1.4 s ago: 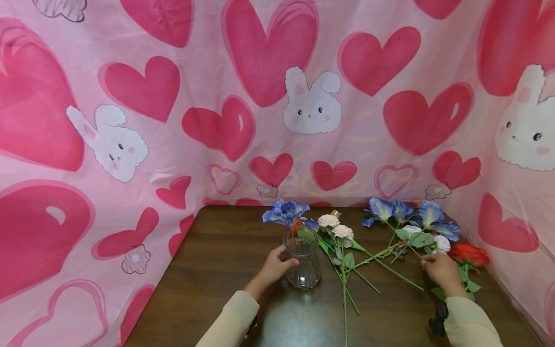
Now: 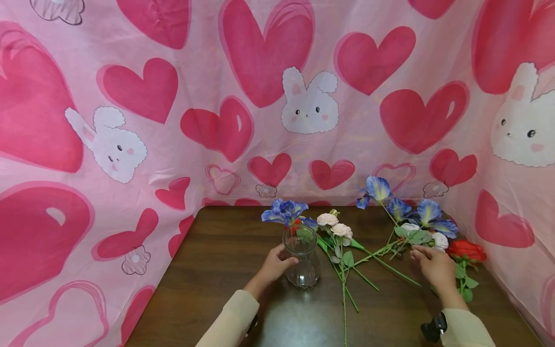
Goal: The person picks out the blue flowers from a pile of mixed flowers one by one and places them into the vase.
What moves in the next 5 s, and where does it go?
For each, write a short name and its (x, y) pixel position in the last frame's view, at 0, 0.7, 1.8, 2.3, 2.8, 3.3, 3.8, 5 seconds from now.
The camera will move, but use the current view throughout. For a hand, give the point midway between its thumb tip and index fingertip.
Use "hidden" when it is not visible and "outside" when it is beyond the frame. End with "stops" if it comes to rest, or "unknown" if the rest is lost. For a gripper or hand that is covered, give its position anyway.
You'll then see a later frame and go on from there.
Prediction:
blue iris flower: (376, 192) (359, 172) (321, 163) (301, 165) (285, 175) (269, 189) (265, 194) (228, 199)
left hand: (299, 251) (298, 252) (291, 249) (273, 238) (284, 224) (285, 216) (282, 211) (249, 209)
right hand: (418, 252) (394, 240) (349, 239) (334, 242) (322, 250) (315, 257) (312, 259) (317, 249)

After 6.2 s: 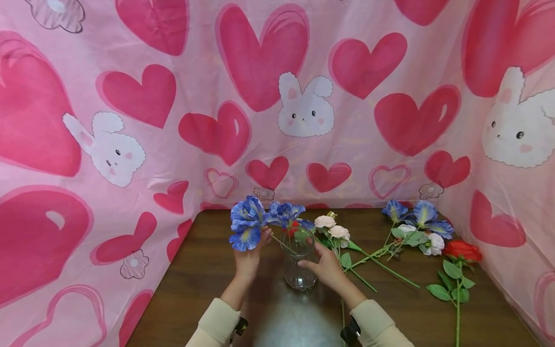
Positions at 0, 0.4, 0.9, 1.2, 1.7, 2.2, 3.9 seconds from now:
blue iris flower: (248, 223) (256, 223) (263, 225) (265, 227) (268, 224) (267, 226) (271, 239)
left hand: (263, 233) (270, 233) (275, 235) (277, 235) (280, 233) (281, 236) (283, 250)

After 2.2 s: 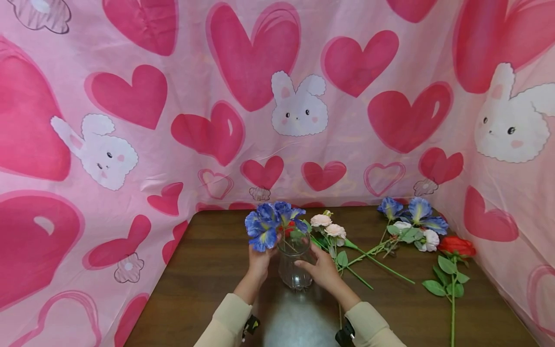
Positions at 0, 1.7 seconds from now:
blue iris flower: (263, 227) (267, 239)
left hand: (276, 236) (279, 250)

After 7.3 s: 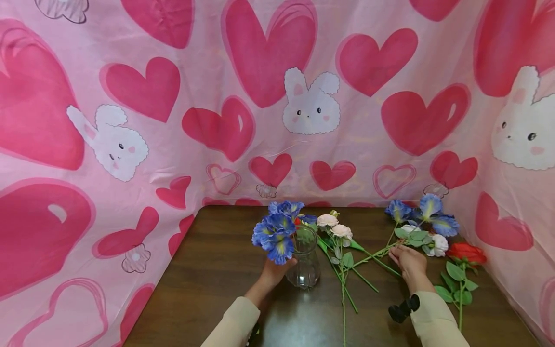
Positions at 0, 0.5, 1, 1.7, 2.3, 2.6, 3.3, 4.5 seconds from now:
blue iris flower: (434, 213) (434, 195) (430, 182) (414, 167) (394, 157) (381, 154) (337, 161) (310, 181)
right hand: (397, 250) (393, 243) (388, 240) (372, 239) (358, 237) (349, 239) (326, 252) (312, 267)

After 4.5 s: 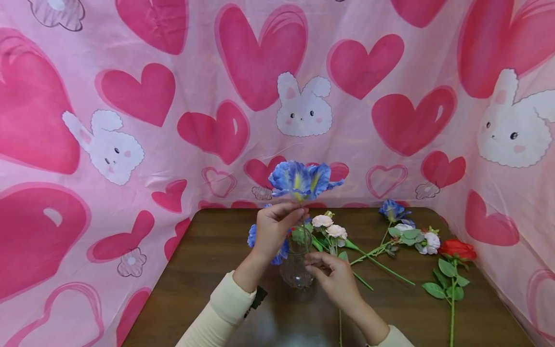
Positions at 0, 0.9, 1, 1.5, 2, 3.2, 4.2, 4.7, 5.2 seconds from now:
blue iris flower: (303, 181) (302, 175) (305, 177) (317, 186) (324, 198) (314, 212) (307, 213) (313, 215) (316, 220)
left hand: (303, 210) (303, 201) (303, 203) (308, 214) (317, 219) (305, 234) stops
right hand: (306, 266) (308, 262) (309, 260) (308, 257) (304, 254) stops

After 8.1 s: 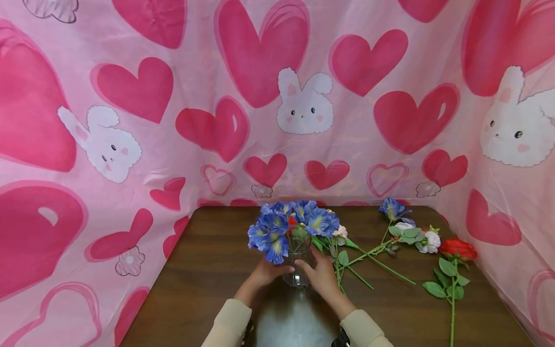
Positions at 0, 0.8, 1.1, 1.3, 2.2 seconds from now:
right hand: (300, 253) (300, 253) (310, 252) (319, 249) (386, 248)

